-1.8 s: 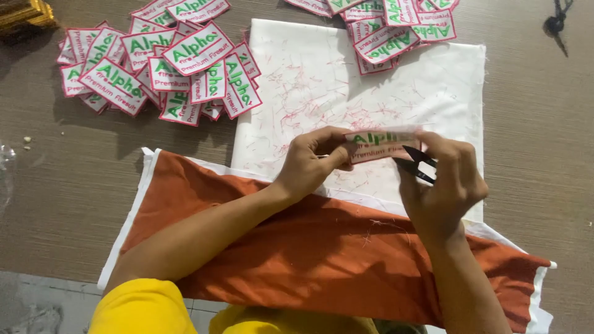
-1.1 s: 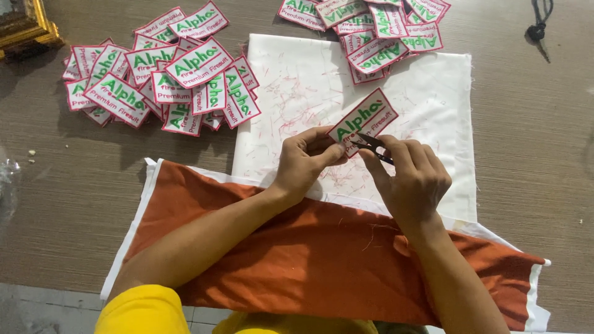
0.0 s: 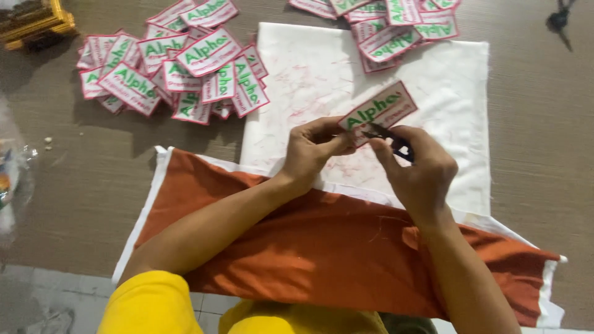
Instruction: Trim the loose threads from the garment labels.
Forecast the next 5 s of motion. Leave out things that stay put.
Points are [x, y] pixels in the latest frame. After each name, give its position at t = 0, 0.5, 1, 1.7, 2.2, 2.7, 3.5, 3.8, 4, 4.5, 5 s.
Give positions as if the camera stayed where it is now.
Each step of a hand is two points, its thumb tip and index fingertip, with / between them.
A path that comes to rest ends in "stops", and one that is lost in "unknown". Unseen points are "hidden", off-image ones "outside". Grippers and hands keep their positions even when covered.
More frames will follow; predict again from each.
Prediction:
black thread snips: [392, 141] [396, 142] [395, 140] [397, 143] [396, 140] [402, 139] [394, 139] [409, 136] [400, 139] [392, 138] [395, 140]
right hand: [371, 137]/[391, 134] [375, 137]/[396, 133] [375, 136]/[396, 130] [378, 138]/[396, 133] [376, 136]/[398, 132] [386, 133]/[404, 131] [379, 137]/[399, 132] [388, 130]/[405, 127] [380, 135]/[401, 132] stops

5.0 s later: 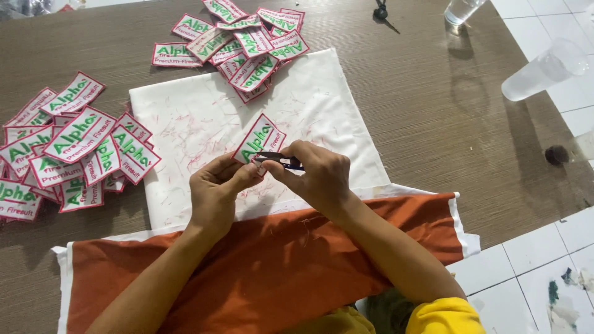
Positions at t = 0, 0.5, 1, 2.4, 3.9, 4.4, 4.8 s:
black thread snips: [282, 161] [294, 163] [285, 161] [312, 140] [323, 123] [302, 140] [315, 118]
red-edged Alpha garment label: [259, 142] [264, 144] [261, 145] [279, 157] [261, 152] [270, 166] [252, 149]
left hand: [257, 166]/[250, 153] [261, 165]/[252, 147] [257, 169]/[248, 148] [218, 151]/[226, 143] [256, 160]/[254, 153] [271, 173]/[267, 177] [257, 165]/[260, 163]
right hand: [266, 162]/[284, 154] [269, 159]/[284, 155] [264, 162]/[287, 154] [289, 142]/[293, 142] [309, 116]/[318, 140] [285, 143]/[285, 147] [308, 122]/[312, 120]

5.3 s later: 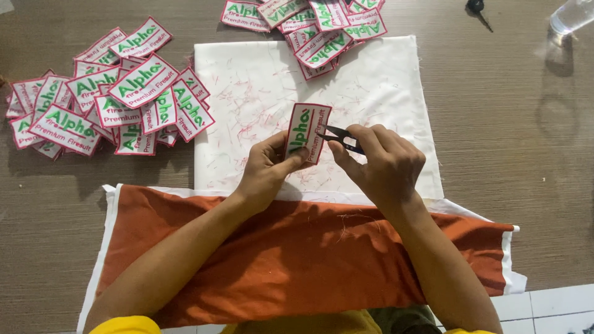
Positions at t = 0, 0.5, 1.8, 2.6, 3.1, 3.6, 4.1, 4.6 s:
black thread snips: [344, 138] [342, 145] [357, 146] [339, 150] [346, 155] [361, 135] [338, 145] [336, 146]
red-edged Alpha garment label: [307, 133] [306, 140] [305, 140] [289, 137] [306, 137] [314, 121] [321, 130] [318, 129]
left hand: [311, 151]/[312, 137] [312, 149]/[312, 141] [311, 144]/[313, 142] [307, 142]/[301, 130] [282, 118]/[283, 111] [308, 140]/[309, 128] [309, 143]/[312, 134] [309, 142]/[312, 135]
right hand: [330, 139]/[349, 132] [326, 145]/[347, 138] [338, 148]/[342, 147] [329, 145]/[328, 158] [335, 152]/[329, 151] [343, 132]/[338, 135] [328, 145]/[344, 137] [324, 146]/[339, 141]

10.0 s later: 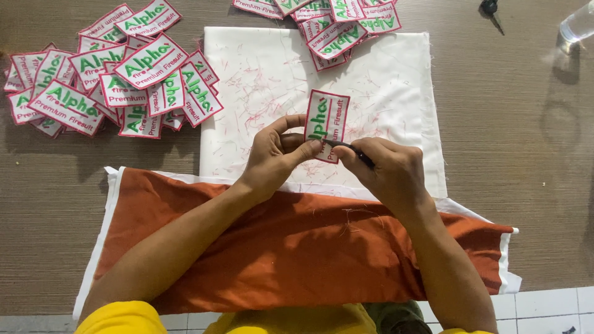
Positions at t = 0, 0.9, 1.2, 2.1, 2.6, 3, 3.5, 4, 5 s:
black thread snips: [354, 151] [402, 127] [396, 125] [349, 151] [350, 139] [354, 141] [357, 141] [354, 140] [324, 179]
red-edged Alpha garment label: [326, 126] [356, 154] [345, 136] [299, 120] [297, 118] [316, 122] [174, 20] [141, 74] [212, 109]
red-edged Alpha garment label: [151, 61] [151, 61] [151, 61] [151, 61] [151, 61] [151, 61] hidden hidden [261, 115]
left hand: [324, 145]/[319, 121] [340, 171]/[342, 147] [333, 156]/[333, 135] [300, 124]/[307, 120] [305, 137]/[311, 124] [314, 138]/[318, 128] [148, 22]/[141, 12] [143, 78]/[124, 58] [220, 124]/[223, 125]
right hand: [340, 148]/[351, 151] [350, 148]/[391, 129] [351, 140]/[383, 131] [331, 158]/[331, 153] [334, 139]/[351, 124] [337, 139]/[351, 132] [346, 142]/[354, 132] [344, 141]/[352, 132] [304, 183]/[317, 167]

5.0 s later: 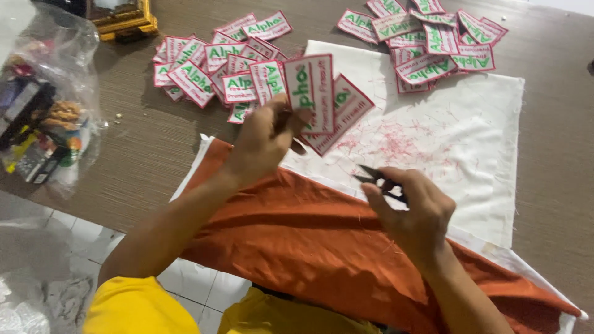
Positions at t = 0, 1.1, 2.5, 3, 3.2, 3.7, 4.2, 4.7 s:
black thread snips: [382, 183] [367, 190] [441, 153] [448, 143] [478, 142] [476, 145] [452, 154] [396, 179]
red-edged Alpha garment label: [310, 95] [325, 125] [261, 77] stops
red-edged Alpha garment label: [342, 113] [355, 139] [275, 88] stops
red-edged Alpha garment label: [426, 69] [426, 69] [426, 69] [420, 73] [433, 87] [417, 139] [395, 158] [390, 179]
left hand: [307, 112]/[308, 115] [331, 133]/[343, 140] [372, 83]/[379, 69] [400, 82]/[402, 72] [423, 102]/[417, 91] [406, 152]/[406, 142] [393, 169]/[402, 157] [393, 188]/[402, 179]
right hand: [363, 182]/[378, 171] [355, 188]/[370, 178] [433, 144]/[427, 156] [433, 136]/[425, 148] [431, 133]/[458, 141] [451, 127]/[455, 127] [431, 144]/[429, 149] [387, 172]/[389, 158]

